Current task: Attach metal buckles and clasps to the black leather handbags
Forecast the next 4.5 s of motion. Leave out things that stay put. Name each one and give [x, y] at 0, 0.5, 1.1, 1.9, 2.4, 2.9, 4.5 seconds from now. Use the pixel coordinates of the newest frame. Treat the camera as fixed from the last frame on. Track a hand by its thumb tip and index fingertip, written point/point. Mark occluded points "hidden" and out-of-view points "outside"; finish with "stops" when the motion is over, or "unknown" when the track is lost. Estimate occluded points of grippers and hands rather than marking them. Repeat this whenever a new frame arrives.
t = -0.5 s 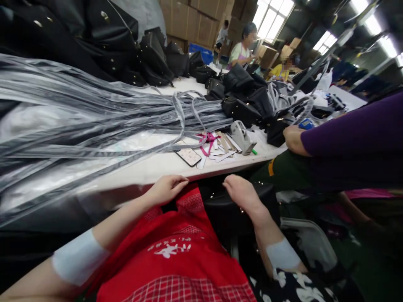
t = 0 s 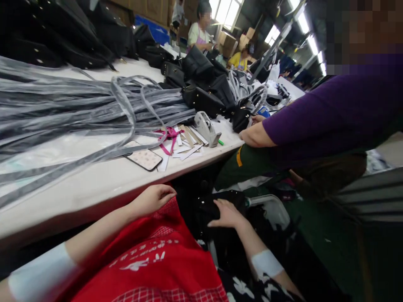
black leather handbag with gold clasp: [217, 215] [197, 196] [176, 214] [180, 208] [188, 208] [212, 212] [190, 209]
left hand: [175, 196]/[176, 199] [153, 181]/[156, 187] [157, 213]/[161, 210] [165, 207]/[169, 209] [173, 221]/[179, 218] [169, 186]/[173, 187] [199, 245]/[198, 246]
right hand: [211, 221]/[213, 202] [214, 202]/[201, 196] [184, 212]/[175, 204] [184, 209]/[176, 200] [190, 193]/[191, 196] [217, 212]/[217, 200] [197, 205]/[199, 202]

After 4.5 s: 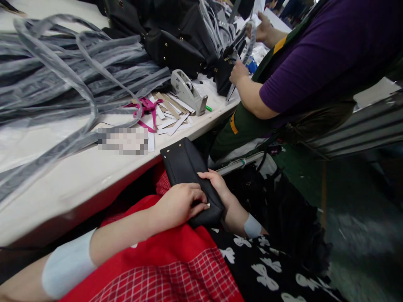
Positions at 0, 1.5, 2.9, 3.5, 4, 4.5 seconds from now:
black leather handbag with gold clasp: [191, 180] [179, 155] [192, 178] [183, 184] [186, 181] [185, 181]
left hand: [208, 207]/[207, 207] [193, 167]/[196, 159] [202, 193]/[203, 190] [149, 164]/[154, 170] [174, 189]/[181, 191] [173, 190]/[178, 190]
right hand: [198, 174]/[198, 172] [184, 146]/[182, 143] [198, 174]/[196, 170] [189, 208]/[175, 205] [186, 201]/[184, 204] [195, 168]/[194, 161]

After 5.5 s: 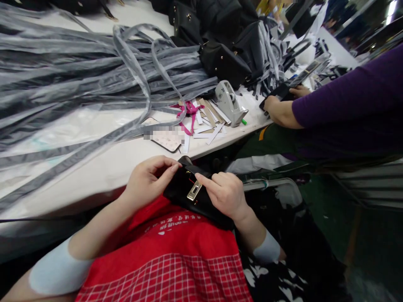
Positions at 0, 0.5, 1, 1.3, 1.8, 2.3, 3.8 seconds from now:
black leather handbag with gold clasp: [198, 193] [184, 184] [188, 182] [189, 179] [194, 179] [189, 180] [184, 187]
left hand: [178, 169]/[179, 170] [179, 195]/[176, 203] [175, 192]/[175, 185] [172, 192]/[174, 182] [171, 192]/[175, 187] [177, 185]/[177, 181] [175, 170]/[174, 173]
right hand: [207, 185]/[195, 177] [188, 195]/[186, 183] [184, 190]/[183, 180] [181, 184]/[181, 176] [182, 183]/[181, 176] [183, 183]/[180, 175] [183, 177]/[180, 177]

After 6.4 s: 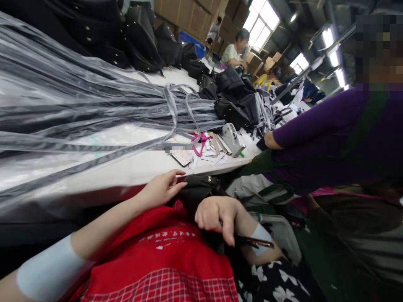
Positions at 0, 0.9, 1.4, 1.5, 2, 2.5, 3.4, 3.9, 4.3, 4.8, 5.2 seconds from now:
black leather handbag with gold clasp: [200, 195] [199, 208] [202, 212] [203, 213] [203, 211] [202, 213] [201, 215] [201, 214] [201, 215] [202, 215] [201, 205]
left hand: [185, 184]/[184, 176] [183, 192]/[185, 187] [184, 192]/[187, 186] [184, 193]/[187, 186] [184, 191]/[187, 185] [183, 190]/[186, 184] [184, 189]/[185, 184] [184, 189]/[186, 184] [184, 192]/[187, 186] [185, 189]/[186, 184] [186, 187]/[186, 181]
right hand: [209, 256]/[211, 227] [187, 195]/[186, 193] [186, 193]/[188, 192] [185, 194]/[187, 192] [184, 195]/[186, 195] [192, 191]/[192, 198] [189, 193]/[188, 192] [192, 192]/[190, 192] [188, 195]/[187, 198] [187, 193]/[185, 195] [199, 188]/[195, 188]

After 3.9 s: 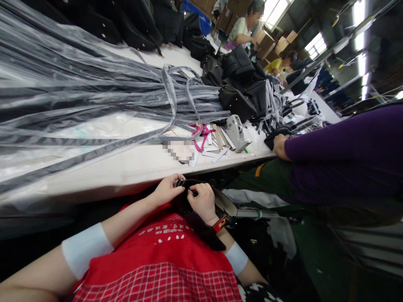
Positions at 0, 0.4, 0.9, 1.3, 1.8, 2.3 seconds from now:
black leather handbag with gold clasp: [200, 216] [200, 217] [201, 217] [201, 207] [199, 203] [224, 207]
left hand: [182, 190]/[185, 183] [183, 193]/[186, 186] [184, 189]/[185, 183] [185, 187]/[185, 180] [190, 188]/[189, 180] [153, 150]/[159, 150]
right hand: [192, 191]/[190, 192] [187, 195]/[186, 197] [186, 193]/[184, 195] [199, 190]/[194, 189] [199, 220]/[205, 204] [247, 192]/[244, 182]

